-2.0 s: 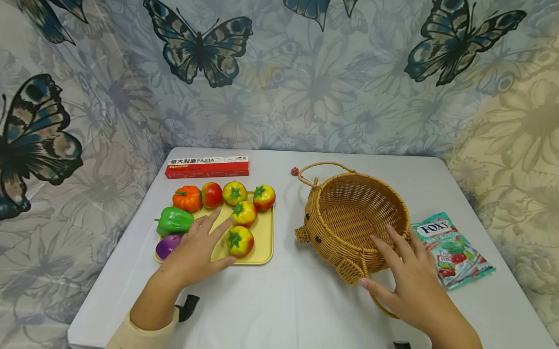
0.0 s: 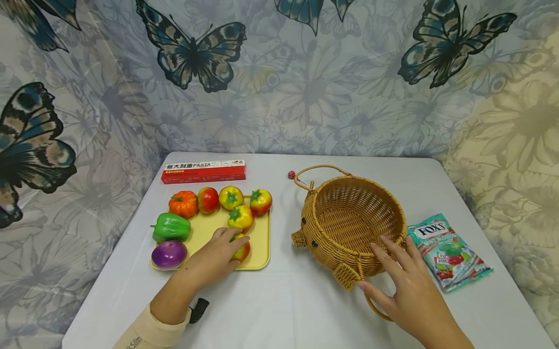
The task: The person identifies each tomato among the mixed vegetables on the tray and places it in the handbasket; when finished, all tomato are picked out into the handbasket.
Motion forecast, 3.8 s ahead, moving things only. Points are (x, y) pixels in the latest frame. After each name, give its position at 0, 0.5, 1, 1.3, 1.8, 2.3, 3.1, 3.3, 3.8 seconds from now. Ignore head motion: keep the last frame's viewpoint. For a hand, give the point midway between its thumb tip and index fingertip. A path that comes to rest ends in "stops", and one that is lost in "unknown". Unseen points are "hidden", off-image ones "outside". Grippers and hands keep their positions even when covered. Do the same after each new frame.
yellow-red tomato: (239, 247) (239, 244) (245, 234) (253, 224) (273, 214) (300, 202) (338, 208) (343, 213) (345, 222)
left hand: (252, 252) (253, 248) (257, 238) (266, 231) (286, 220) (312, 210) (351, 212) (356, 217) (360, 225)

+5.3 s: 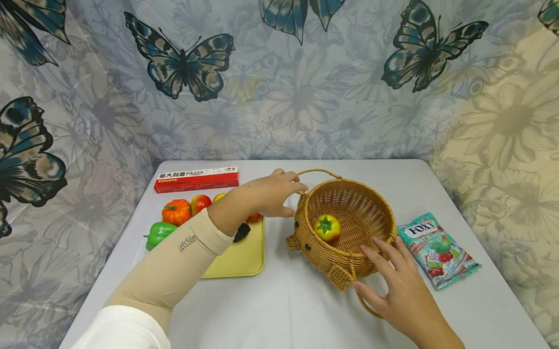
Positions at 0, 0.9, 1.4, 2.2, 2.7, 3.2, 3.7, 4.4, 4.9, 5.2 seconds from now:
yellow-red tomato: (254, 216) (254, 216) (254, 208) (255, 207) (261, 201) (273, 199) (292, 200) (324, 204) (332, 219) (332, 222)
left hand: (309, 203) (275, 205) (271, 209) (272, 208) (277, 203) (290, 200) (308, 200) (340, 206) (349, 221) (348, 225)

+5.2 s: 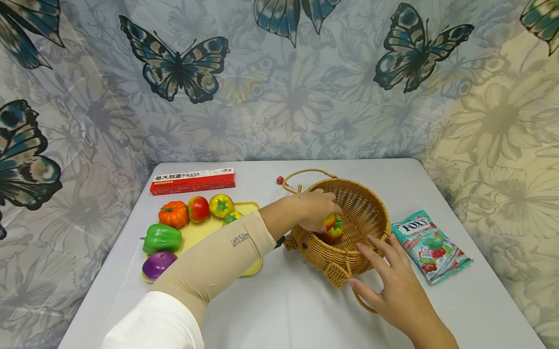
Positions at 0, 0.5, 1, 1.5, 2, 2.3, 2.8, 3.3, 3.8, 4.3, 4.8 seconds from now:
yellow-red tomato: (233, 218) (233, 218) (233, 218) (233, 218) (233, 218) (232, 223) (233, 225) (234, 227) (238, 223) (250, 213) (268, 209)
left hand: (343, 223) (343, 224) (329, 215) (289, 211) (263, 218) (253, 224) (247, 229) (246, 228) (251, 225) (263, 216) (282, 213)

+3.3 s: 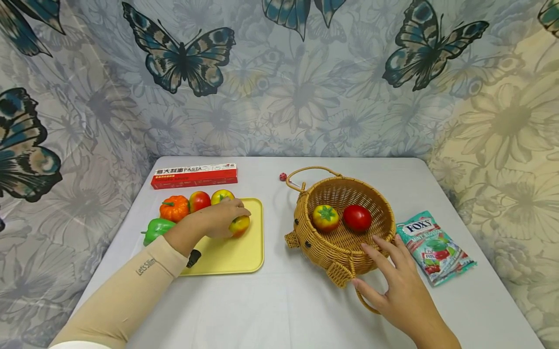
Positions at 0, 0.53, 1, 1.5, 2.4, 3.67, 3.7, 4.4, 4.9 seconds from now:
yellow-red tomato: (238, 225) (243, 221) (255, 212) (274, 208) (321, 203) (327, 235) (326, 235) (319, 232) (319, 232)
left hand: (249, 225) (254, 222) (267, 214) (286, 211) (332, 205) (347, 224) (347, 224) (329, 206) (290, 202)

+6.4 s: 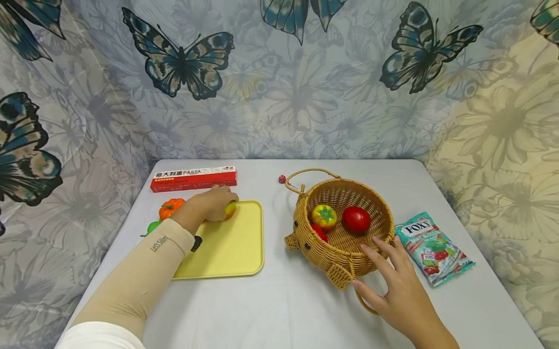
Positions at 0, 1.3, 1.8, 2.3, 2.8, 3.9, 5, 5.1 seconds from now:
yellow-red tomato: (226, 207) (243, 208) (265, 204) (284, 199) (307, 202) (334, 223) (354, 244) (354, 244)
left hand: (239, 211) (254, 209) (278, 207) (298, 201) (320, 204) (348, 224) (306, 204) (300, 203)

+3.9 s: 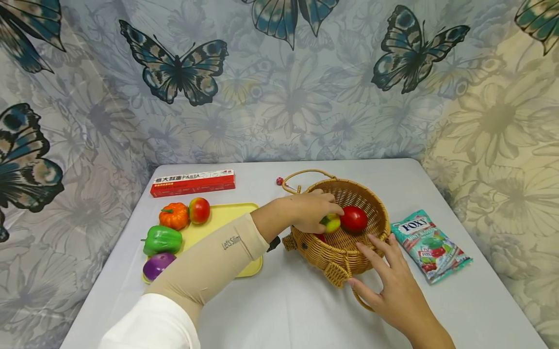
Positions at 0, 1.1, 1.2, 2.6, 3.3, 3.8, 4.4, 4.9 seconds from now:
yellow-red tomato: (329, 222) (350, 242) stops
mostly red tomato: (199, 210) (199, 210) (199, 210) (201, 211) (203, 212) (219, 206) (252, 198) (273, 201)
left hand: (344, 223) (302, 204) (296, 203) (222, 212) (220, 211) (236, 208) (268, 202) (289, 204)

